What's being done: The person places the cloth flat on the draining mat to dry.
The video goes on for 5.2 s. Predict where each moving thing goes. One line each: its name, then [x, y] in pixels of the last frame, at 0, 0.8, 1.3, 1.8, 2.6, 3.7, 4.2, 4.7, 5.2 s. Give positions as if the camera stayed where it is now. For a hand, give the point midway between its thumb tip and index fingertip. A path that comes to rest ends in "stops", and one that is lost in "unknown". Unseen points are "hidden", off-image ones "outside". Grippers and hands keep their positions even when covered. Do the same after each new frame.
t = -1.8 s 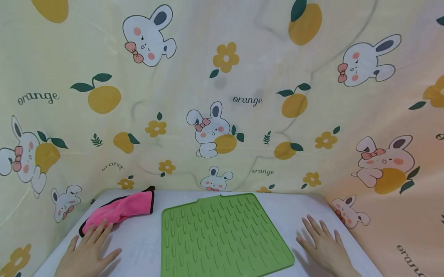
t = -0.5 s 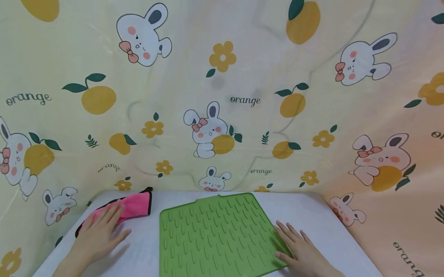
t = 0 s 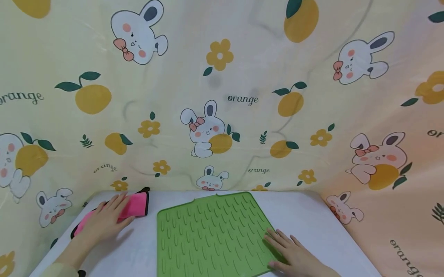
pink cloth with black trim: [117, 208] [109, 211] [108, 210] [112, 211] [147, 197] [208, 220] [208, 244] stops
left hand: [137, 208] [147, 206] [145, 206] [143, 196] [155, 167] [229, 185] [238, 216] [237, 248] [238, 255]

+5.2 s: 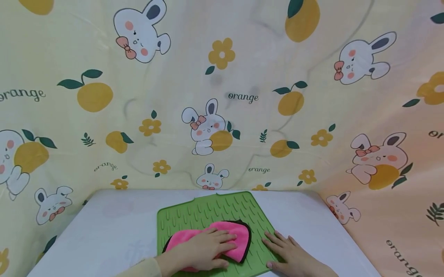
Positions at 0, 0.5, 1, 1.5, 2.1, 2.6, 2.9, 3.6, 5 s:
left hand: [238, 254] [209, 221] [190, 227] [189, 232] [190, 228] [192, 242] [189, 227] [189, 236] [177, 220]
right hand: [268, 250] [254, 226] [245, 224] [248, 224] [258, 216] [257, 222] [258, 220] [258, 224] [252, 222]

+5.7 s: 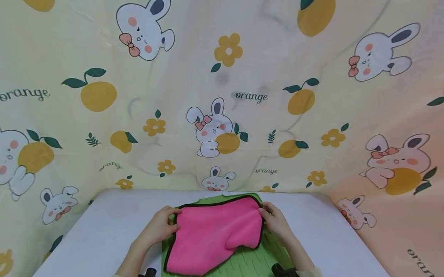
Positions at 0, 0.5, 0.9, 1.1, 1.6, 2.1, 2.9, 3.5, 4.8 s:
left hand: [186, 219] [184, 216] [183, 219] [183, 221] [183, 221] [185, 221] [209, 239] [210, 266] [205, 232]
right hand: [263, 206] [258, 197] [254, 201] [253, 202] [253, 202] [256, 204] [250, 230] [244, 242] [246, 221]

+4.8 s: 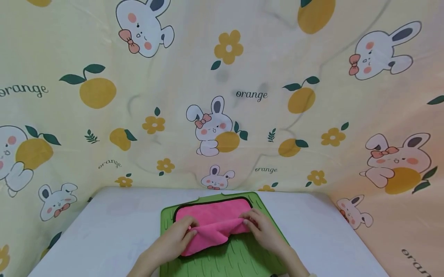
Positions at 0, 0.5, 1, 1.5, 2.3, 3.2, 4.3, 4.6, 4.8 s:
left hand: [204, 231] [201, 238] [200, 244] [207, 243] [203, 256] [204, 260] [200, 263] stops
right hand: [245, 219] [244, 228] [243, 230] [242, 232] [238, 239] [243, 234] [242, 235] [238, 247] [235, 248]

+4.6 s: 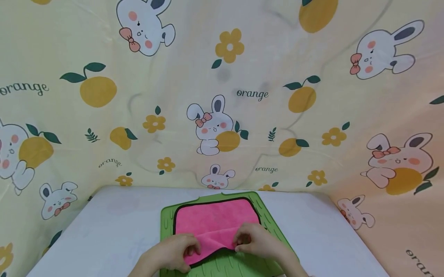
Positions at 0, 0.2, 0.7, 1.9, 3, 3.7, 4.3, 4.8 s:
pink cloth with black trim: [214, 227] [215, 227] [216, 225] [215, 227] [220, 236] [221, 239] stops
left hand: [199, 263] [197, 262] [196, 261] [197, 249] outside outside [199, 258] [188, 223]
right hand: [238, 247] [236, 248] [234, 248] [246, 228] [273, 255] [276, 270] [267, 230] [260, 209]

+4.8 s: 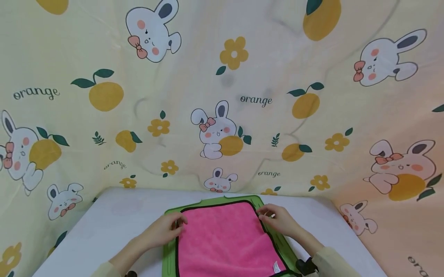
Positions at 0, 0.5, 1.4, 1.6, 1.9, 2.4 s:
left hand: [191, 226] [185, 220] stops
right hand: [262, 213] [260, 213] [257, 208] [255, 206] [254, 208] [254, 209]

